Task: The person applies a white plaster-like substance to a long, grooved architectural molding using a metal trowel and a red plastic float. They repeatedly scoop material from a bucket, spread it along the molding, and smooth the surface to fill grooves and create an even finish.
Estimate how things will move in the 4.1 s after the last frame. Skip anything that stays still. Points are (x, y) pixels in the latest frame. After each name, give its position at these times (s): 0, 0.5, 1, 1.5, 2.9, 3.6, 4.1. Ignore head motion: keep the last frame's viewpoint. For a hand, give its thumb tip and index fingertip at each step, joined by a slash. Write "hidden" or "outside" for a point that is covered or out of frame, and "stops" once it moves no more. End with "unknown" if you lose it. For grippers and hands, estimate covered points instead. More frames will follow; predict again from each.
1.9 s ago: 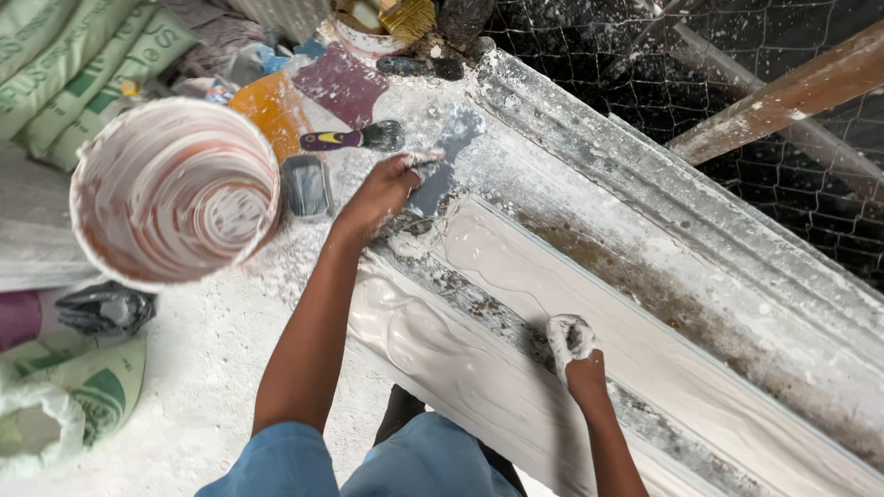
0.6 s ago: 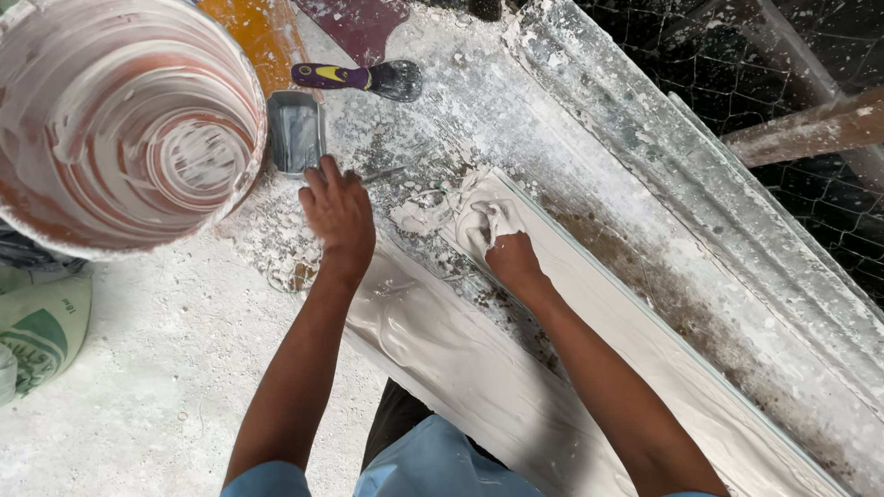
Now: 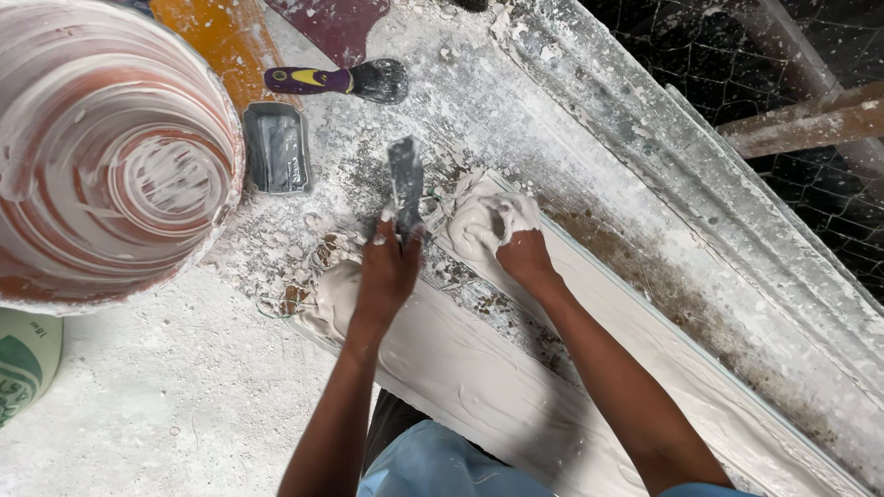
metal scraper blade: (405, 186) (477, 208) (491, 207) (487, 207) (466, 207) (486, 211) (485, 216)
left hand: (417, 228)/(412, 228) (460, 255)/(451, 244) (462, 267)/(466, 235) (465, 255)/(460, 241) (452, 255)/(443, 238) (460, 257)/(452, 243) (461, 260)/(454, 245)
right hand: (470, 229)/(485, 200) (499, 198)/(514, 187) (494, 216)/(518, 155) (481, 238)/(506, 162) (492, 227)/(492, 206) (499, 214)/(522, 167) (484, 234)/(513, 168)

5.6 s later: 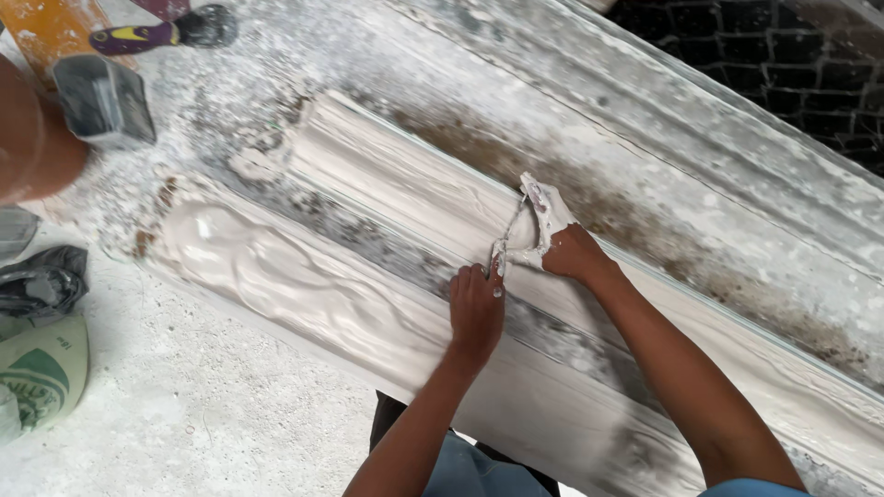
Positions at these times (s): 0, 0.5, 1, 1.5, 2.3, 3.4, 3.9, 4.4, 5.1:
metal scraper blade: (511, 228) (669, 315) (858, 410) outside outside outside outside outside outside
left hand: (494, 281)/(496, 254) (645, 363)/(644, 335) (816, 462)/(825, 433) outside outside outside outside outside outside
right hand: (506, 258)/(522, 176) (663, 350)/(698, 267) (838, 439)/outside outside outside outside outside outside outside

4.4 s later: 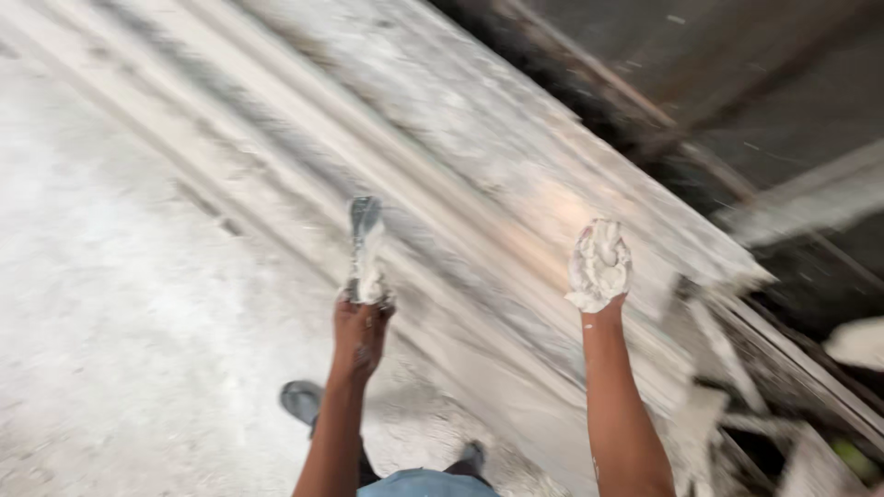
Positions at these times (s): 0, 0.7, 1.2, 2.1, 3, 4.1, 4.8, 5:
metal scraper blade: (365, 248) (65, 124) outside outside outside outside outside outside
left hand: (377, 293)/(372, 277) (103, 168)/(98, 158) (34, 15)/(32, 10) outside outside outside outside outside
right hand: (620, 236)/(614, 224) (341, 31)/(326, 22) outside outside outside outside outside outside

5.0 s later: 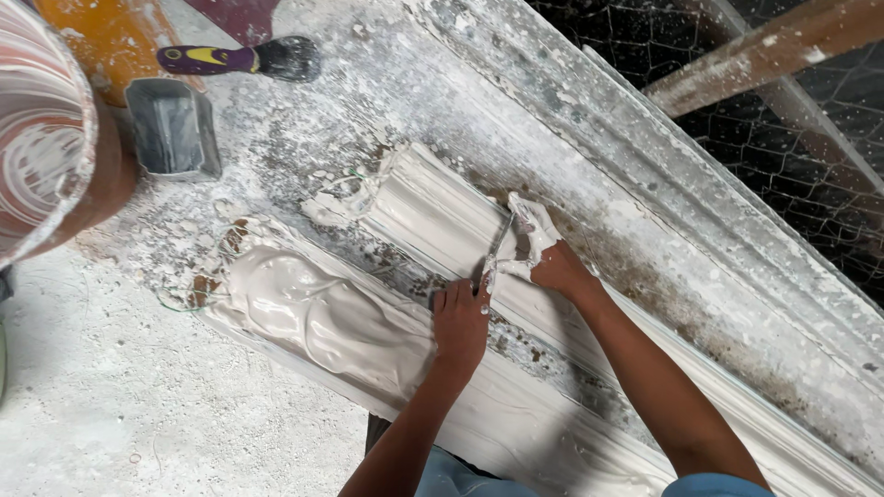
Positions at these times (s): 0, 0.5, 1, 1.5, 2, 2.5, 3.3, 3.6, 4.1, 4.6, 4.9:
metal scraper blade: (497, 246) (636, 334) (771, 433) outside outside outside outside outside outside outside outside
left hand: (484, 296)/(484, 278) (612, 381)/(616, 359) (746, 485)/(749, 460) outside outside outside outside outside outside outside outside
right hand: (496, 270)/(509, 200) (635, 360)/(654, 291) (773, 463)/(789, 391) outside outside outside outside outside outside outside outside

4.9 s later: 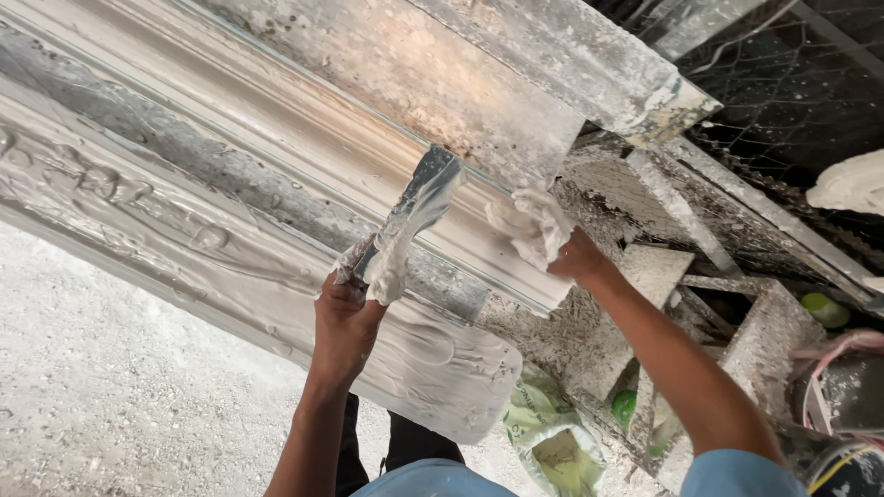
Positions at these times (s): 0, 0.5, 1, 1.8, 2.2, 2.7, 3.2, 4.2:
metal scraper blade: (410, 214) (240, 183) outside outside outside outside outside outside
left hand: (391, 286)/(378, 244) (224, 269)/(208, 230) outside outside outside outside outside outside
right hand: (513, 229)/(520, 190) (364, 137)/(348, 75) outside outside outside outside outside outside

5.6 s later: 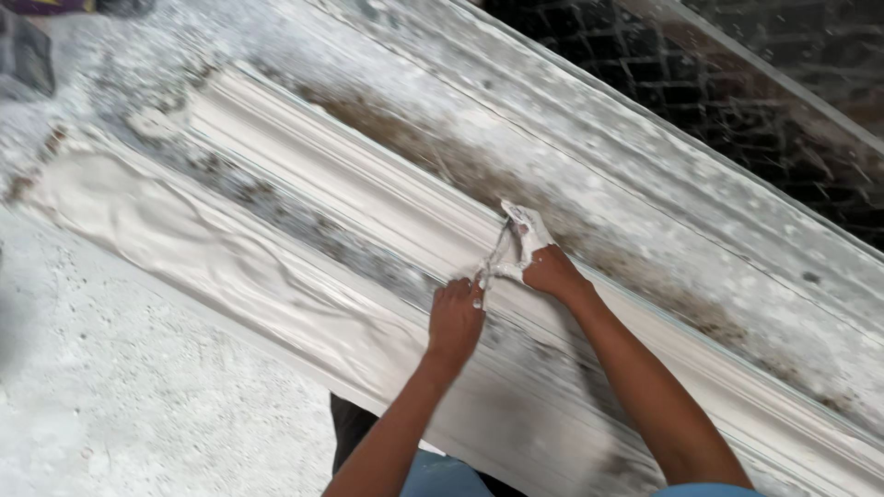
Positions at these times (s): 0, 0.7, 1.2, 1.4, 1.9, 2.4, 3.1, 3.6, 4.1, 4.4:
metal scraper blade: (497, 248) (719, 373) outside outside outside outside outside outside outside outside
left hand: (475, 294)/(480, 280) (692, 431)/(697, 405) outside outside outside outside outside outside outside outside
right hand: (490, 269)/(506, 204) (709, 401)/(728, 329) outside outside outside outside outside outside outside outside

